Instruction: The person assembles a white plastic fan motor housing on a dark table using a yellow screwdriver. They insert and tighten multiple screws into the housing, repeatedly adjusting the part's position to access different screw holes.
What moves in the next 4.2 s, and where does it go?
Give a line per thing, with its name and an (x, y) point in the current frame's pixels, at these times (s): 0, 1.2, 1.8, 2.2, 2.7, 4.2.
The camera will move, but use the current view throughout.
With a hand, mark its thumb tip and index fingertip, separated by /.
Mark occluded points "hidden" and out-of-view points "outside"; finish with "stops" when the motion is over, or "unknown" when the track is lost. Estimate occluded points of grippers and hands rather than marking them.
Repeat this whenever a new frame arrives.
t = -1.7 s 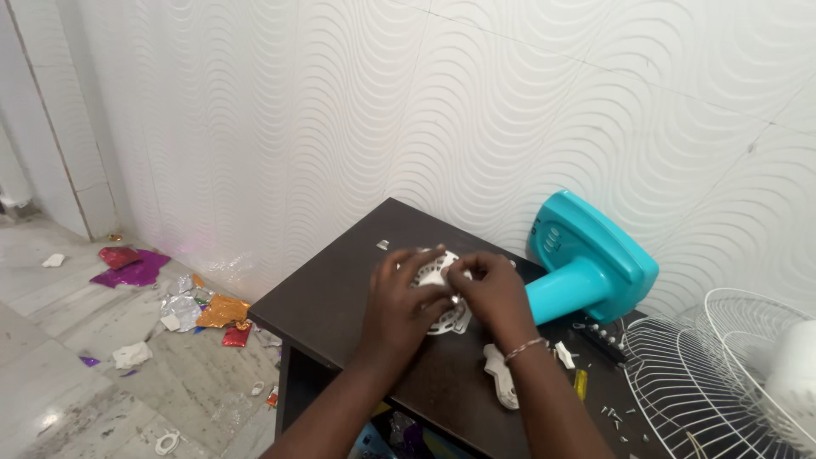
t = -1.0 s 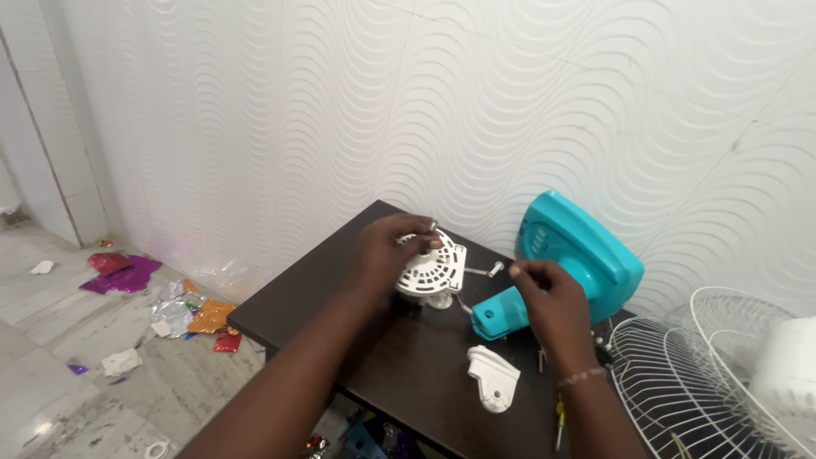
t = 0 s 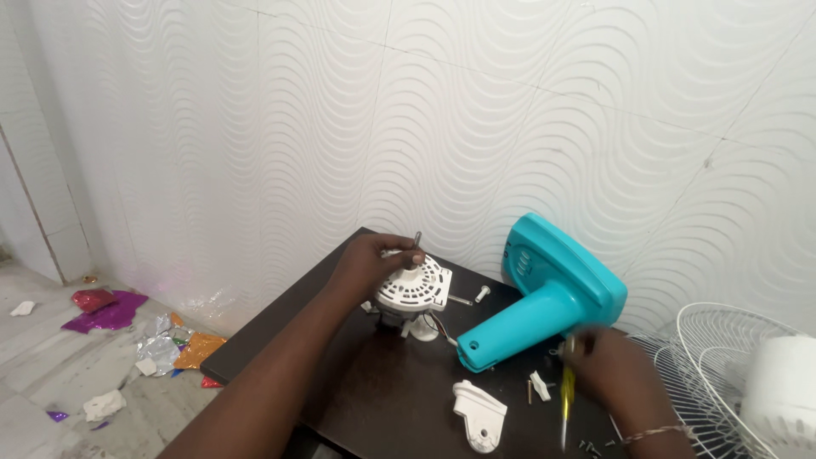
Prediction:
yellow screwdriver: (566, 395) (432, 206) (428, 210) (433, 206) (432, 214) (436, 226)
left hand: (420, 259)/(415, 249) (413, 266)/(402, 245) (414, 265)/(409, 252) (415, 281)/(413, 252) (419, 283)/(413, 237) (421, 284)/(415, 244)
right hand: (560, 350)/(573, 346) (446, 204)/(450, 186) (429, 210)/(436, 182) (421, 211)/(435, 173) (424, 209)/(436, 180) (432, 206)/(433, 187)

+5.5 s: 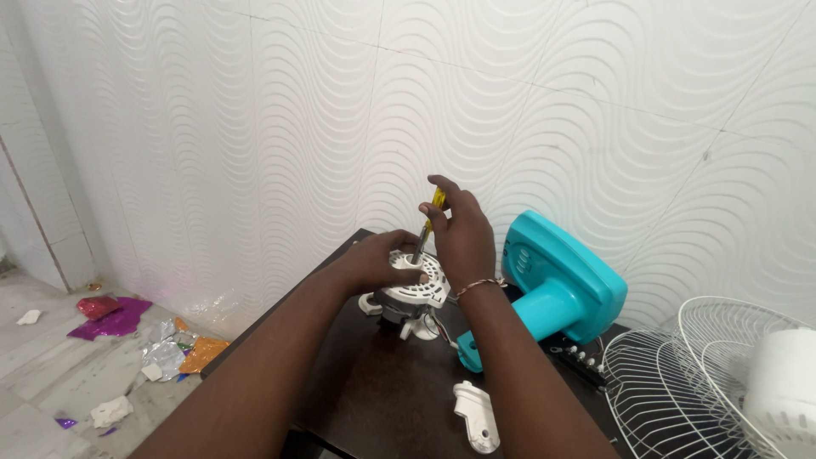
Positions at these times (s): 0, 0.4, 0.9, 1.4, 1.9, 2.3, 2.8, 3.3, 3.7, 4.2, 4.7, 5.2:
white fan motor housing: (412, 287) (411, 289) (410, 288) (411, 285) (413, 286) (417, 289) (409, 284) (415, 287) (410, 293) (397, 276) stops
yellow screwdriver: (433, 213) (432, 216) (430, 216) (433, 223) (429, 220) (431, 217) (436, 219) (437, 227) (441, 232) (430, 216) (424, 217) (421, 220)
left hand: (421, 283)/(414, 244) (420, 286)/(413, 247) (425, 288)/(419, 225) (424, 285)/(406, 219) (422, 285)/(412, 252) (422, 288)/(415, 253) (412, 276)/(406, 252) (423, 282)/(412, 256) (423, 283)/(416, 260) (403, 265)/(394, 246) (406, 268)/(397, 247) (407, 271)/(401, 249)
right hand: (425, 208)/(435, 182) (416, 212)/(428, 189) (426, 204)/(428, 178) (442, 209)/(438, 175) (428, 208)/(430, 175) (428, 209)/(427, 177) (431, 211)/(436, 175) (433, 220)/(431, 181) (431, 223)/(436, 198) (432, 214)/(429, 180) (414, 217)/(420, 183) (410, 212)/(416, 187)

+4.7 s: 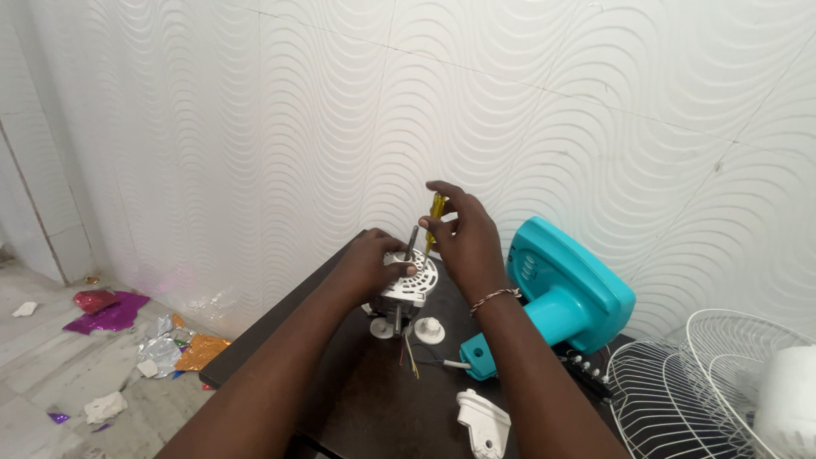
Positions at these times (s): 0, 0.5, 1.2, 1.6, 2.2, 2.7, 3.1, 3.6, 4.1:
yellow screwdriver: (433, 223) (430, 226) (437, 231) (434, 229) (439, 232) (437, 237) (441, 235) (434, 233) (493, 258)
right hand: (423, 222)/(430, 188) (420, 218)/(426, 192) (430, 215)/(433, 190) (430, 216)/(428, 191) (434, 214)/(443, 188) (436, 213)/(436, 191) (439, 218)/(442, 190) (430, 223)/(430, 191) (491, 261)/(507, 250)

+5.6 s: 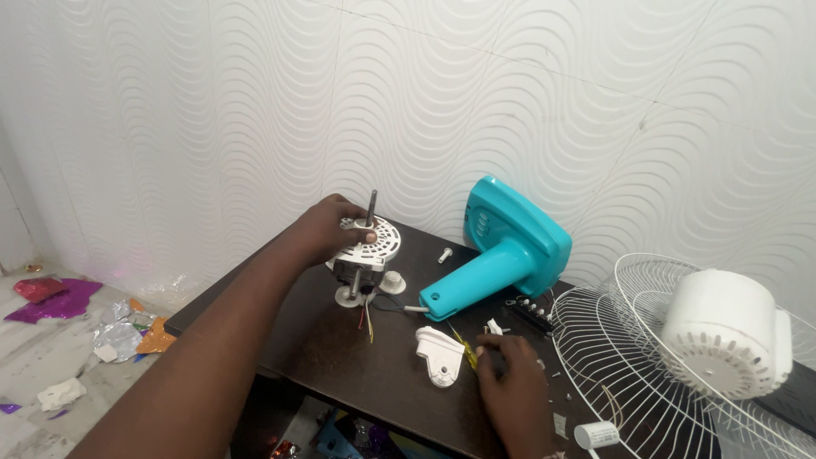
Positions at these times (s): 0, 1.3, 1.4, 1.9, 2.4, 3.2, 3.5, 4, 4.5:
white fan motor housing: (366, 249) (377, 253) (379, 256) (372, 249) (374, 253) (387, 284) stops
left hand: (373, 241)/(366, 221) (384, 248)/(380, 225) (383, 255)/(377, 229) (380, 245)/(358, 209) (383, 256)/(363, 235) (372, 276)/(358, 262) (370, 269)/(360, 250) (377, 272)/(365, 245) (377, 273)/(365, 251)
right hand: (481, 350)/(485, 342) (465, 313)/(464, 307) (467, 299)/(470, 292) (422, 252)/(417, 248) (393, 243)/(390, 263) (408, 276)/(404, 271) (406, 276)/(402, 271) (414, 277)/(410, 272) (425, 248)/(427, 242)

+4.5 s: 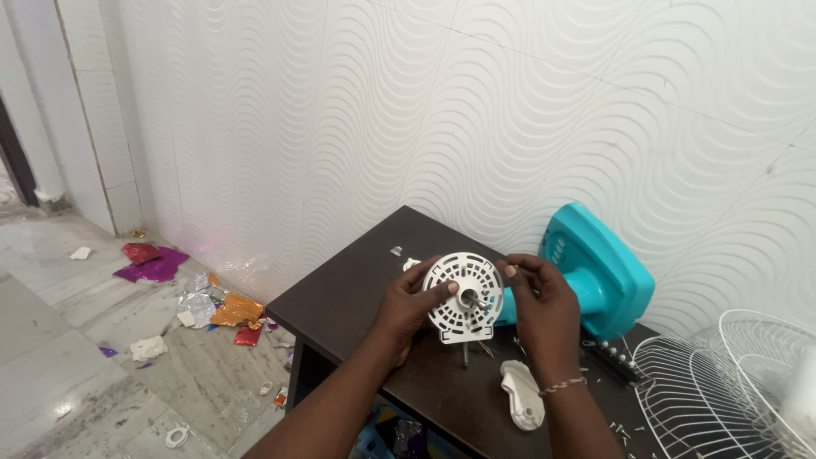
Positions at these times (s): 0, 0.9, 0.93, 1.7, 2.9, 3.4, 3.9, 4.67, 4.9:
small metal screw: (507, 264) (491, 274) (491, 274) (488, 274) (473, 269) stops
left hand: (455, 287)/(441, 263) (425, 265)/(440, 260) (426, 265)/(440, 261) (446, 274)/(442, 261) (447, 277)/(442, 261) (447, 276)/(442, 260) (447, 275)/(442, 259) (451, 274)/(445, 260) (463, 269)/(440, 269)
right hand: (508, 270)/(509, 263) (499, 279)/(495, 270) (499, 280)/(494, 270) (499, 282)/(497, 274) (482, 271)/(474, 269) (471, 272)/(472, 268) stops

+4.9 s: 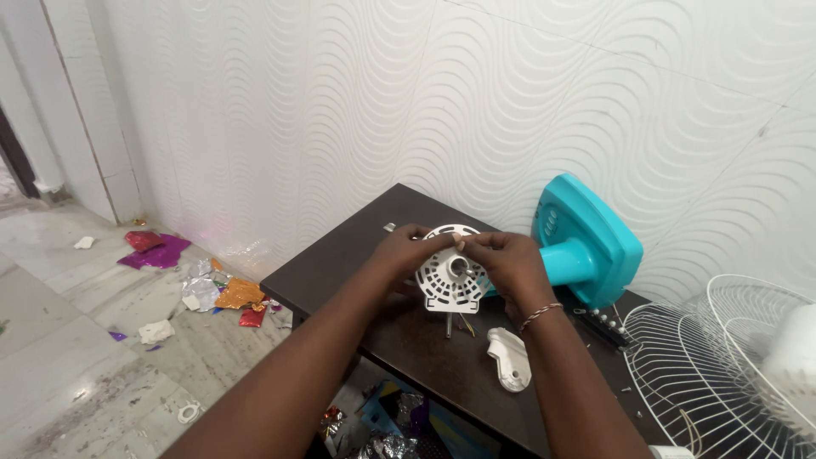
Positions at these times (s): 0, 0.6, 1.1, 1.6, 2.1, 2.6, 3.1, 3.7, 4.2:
white fan motor housing: (453, 268) (453, 265) (456, 261) (456, 263) (456, 265) (458, 268) (448, 266) (435, 265) (438, 266)
left hand: (452, 239)/(430, 242) (453, 239)/(433, 237) (460, 239)/(431, 228) (457, 240)/(434, 231) (459, 245)/(433, 234) (459, 247)/(439, 234) (451, 239)/(437, 229) (430, 241)/(424, 230) (431, 242)/(423, 232)
right hand: (459, 243)/(460, 245) (463, 246)/(463, 243) (470, 248)/(470, 241) (465, 245)/(474, 244) (466, 240)/(475, 242) (466, 246)/(469, 244) (465, 254)/(464, 242) (477, 269)/(475, 244) (441, 272)/(449, 261)

